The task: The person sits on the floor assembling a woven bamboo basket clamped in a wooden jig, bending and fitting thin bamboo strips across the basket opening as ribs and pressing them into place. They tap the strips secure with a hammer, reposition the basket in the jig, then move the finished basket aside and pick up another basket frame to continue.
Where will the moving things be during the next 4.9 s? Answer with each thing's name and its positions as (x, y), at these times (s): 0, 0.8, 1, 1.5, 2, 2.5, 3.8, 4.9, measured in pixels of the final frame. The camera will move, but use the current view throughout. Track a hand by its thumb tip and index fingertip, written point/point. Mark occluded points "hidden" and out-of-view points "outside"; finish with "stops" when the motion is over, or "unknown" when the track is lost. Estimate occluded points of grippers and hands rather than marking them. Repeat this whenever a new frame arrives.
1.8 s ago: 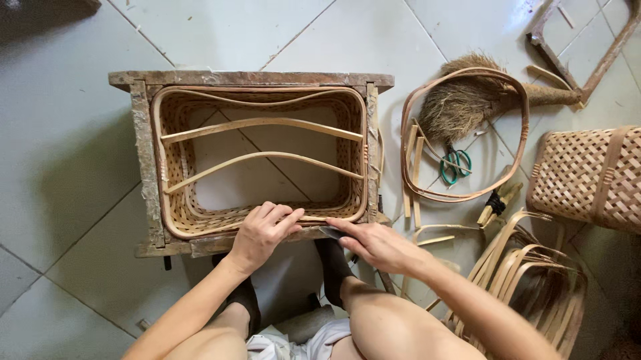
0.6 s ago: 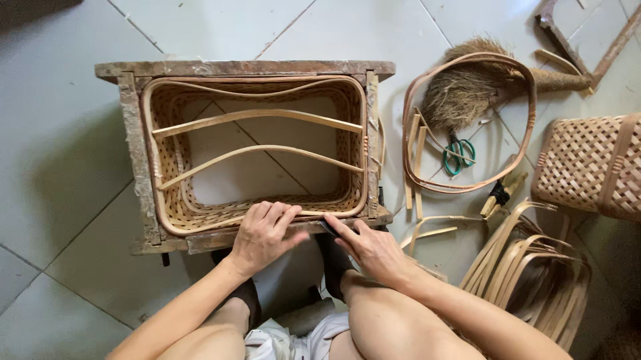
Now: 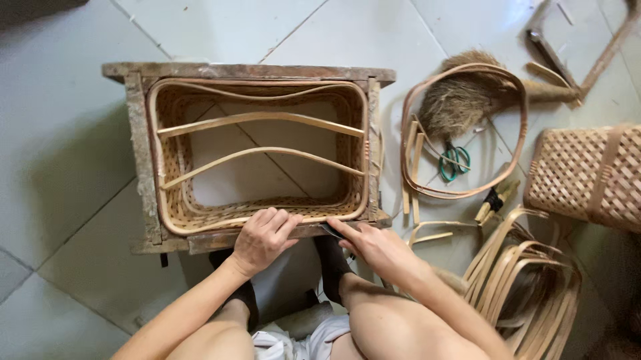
long knife: (340, 235) (400, 261) stops
thin bamboo strip: (381, 152) (381, 152) (377, 139) (412, 133) (333, 169) (334, 167) (324, 164) (324, 164)
thin bamboo strip: (416, 177) (416, 177) (416, 177) (416, 177) (416, 177) (416, 177) (419, 174) (433, 87)
left hand: (292, 243)/(299, 216) (290, 242)/(296, 216) (288, 243)/(294, 217) (293, 240)/(296, 217) (295, 240)/(297, 218) (293, 110)/(292, 85) (261, 250)/(259, 215) (273, 240)/(270, 216)
right hand: (342, 242)/(330, 215) (393, 177)/(393, 164) (372, 115)/(371, 102) (428, 59)/(415, 48) (336, 91)/(329, 96) (317, 98)/(322, 98) (419, 139)/(427, 138) (437, 52)/(435, 45)

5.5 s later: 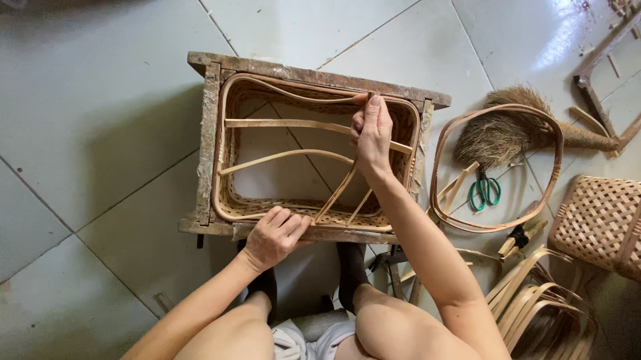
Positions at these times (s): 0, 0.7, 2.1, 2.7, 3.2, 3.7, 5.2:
thin bamboo strip: (348, 178) (349, 175) (349, 161) stops
thin bamboo strip: (445, 195) (445, 195) (445, 195) (445, 195) (445, 195) (445, 195) (334, 179)
left hand: (298, 230)/(307, 215) (326, 127)/(327, 104) (286, 99)/(282, 87) (285, 177)/(282, 154) (269, 236)/(270, 213) (272, 257)/(273, 231) (302, 247)/(299, 226)
right hand: (377, 98)/(355, 104) (344, 111)/(349, 113) (307, 99)/(310, 63) (295, 194)/(283, 173) (294, 234)/(282, 213) (466, 167)/(465, 158) (345, 97)/(338, 100)

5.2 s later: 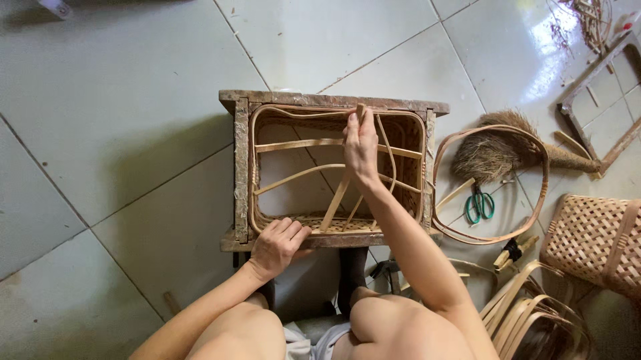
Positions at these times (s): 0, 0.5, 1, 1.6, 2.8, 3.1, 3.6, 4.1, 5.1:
thin bamboo strip: (455, 193) (455, 193) (455, 193) (455, 193) (455, 193) (455, 193) (455, 193) (506, 177) (327, 185)
left hand: (308, 251)/(307, 230) (321, 228)/(307, 207) (312, 117)/(310, 111) (309, 119)/(308, 109) (284, 118)/(285, 102) (282, 115)/(281, 109) (274, 129)/(273, 123) (286, 119)/(283, 112) (296, 116)/(293, 108)
right hand: (355, 112)/(348, 115) (341, 126)/(341, 125) (333, 133)/(338, 128) (325, 136)/(330, 131) (305, 118)/(300, 90) (294, 118)/(299, 94) (483, 166)/(505, 164) (540, 127)/(549, 124) (316, 130)/(320, 128)

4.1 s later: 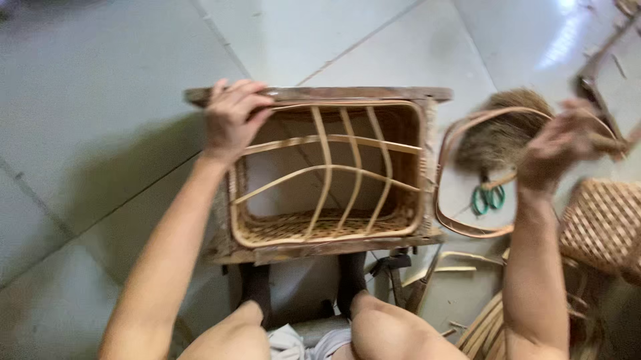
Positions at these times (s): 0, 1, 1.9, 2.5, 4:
hammer with wooden handle: (395, 280) (395, 280) (395, 280) hidden (447, 276)
thin bamboo strip: (521, 173) (318, 183) (312, 180) (307, 185) (300, 174)
left hand: (270, 110)/(265, 103) (281, 106)/(277, 97) (276, 103)/(273, 96) (276, 100)/(274, 98) (247, 107)/(260, 98)
right hand: (563, 108)/(574, 103) (306, 120)/(311, 118) (294, 123)/(299, 118) (289, 117)/(293, 117) (432, 274)/(444, 266)

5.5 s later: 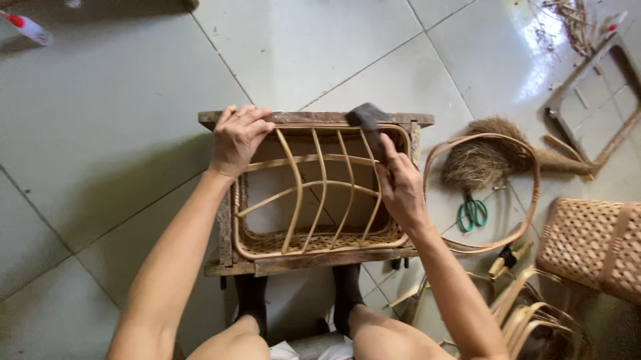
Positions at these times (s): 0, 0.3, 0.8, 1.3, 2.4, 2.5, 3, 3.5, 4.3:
hammer with wooden handle: (377, 145) (422, 152) (442, 189) (436, 273) (335, 273) (329, 268) (282, 261) (265, 240) (336, 141)
left hand: (269, 131)/(267, 128) (267, 131)/(265, 129) (265, 132)/(264, 129) (230, 230)/(198, 188) (244, 238)/(221, 211) (238, 231)/(221, 208) (213, 224)/(223, 208) (230, 228)/(224, 208) (243, 235)/(220, 212)
right hand: (380, 166)/(385, 133) (416, 171)/(428, 142) (433, 209)/(443, 182) (431, 286)/(442, 266) (357, 284)/(343, 260) (352, 281)/(336, 255) (311, 270)/(289, 249) (302, 246)/(277, 220) (352, 164)/(347, 130)

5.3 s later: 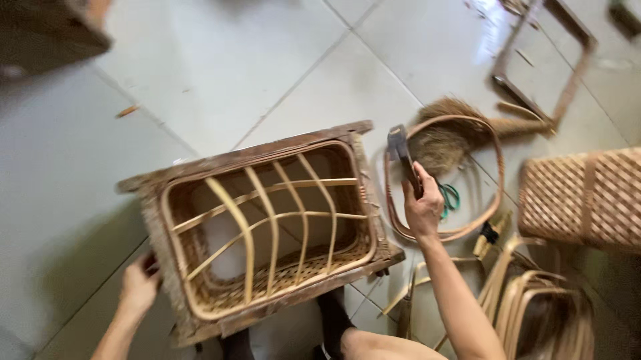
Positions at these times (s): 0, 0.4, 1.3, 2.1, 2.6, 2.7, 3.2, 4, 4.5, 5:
woven bamboo basket in wooden jig: (266, 228) (268, 235) (251, 204) (260, 223) (250, 210) (251, 209) (250, 207) (254, 215) (256, 205) (247, 205)
hammer with wooden handle: (408, 166) (424, 196) (420, 253) (420, 253) (431, 191) (440, 208) (421, 232) (322, 262) (290, 283) (276, 273)
left hand: (164, 263)/(158, 244) (170, 272)/(159, 243) (124, 255)/(119, 239) (138, 250)/(142, 246) (159, 224)/(128, 208) (160, 223)/(128, 207) (160, 221)/(125, 207) (159, 233)/(133, 220) (163, 226)/(135, 213) (210, 251)/(168, 226)
right hand: (406, 183)/(416, 165) (419, 208)/(432, 197) (417, 169)/(411, 160) (383, 197)/(376, 184) (420, 193)/(432, 189) (431, 189)/(437, 185) (470, 226)/(471, 224) (293, 262)/(311, 264) (258, 283)/(271, 280) (255, 279)/(263, 280)

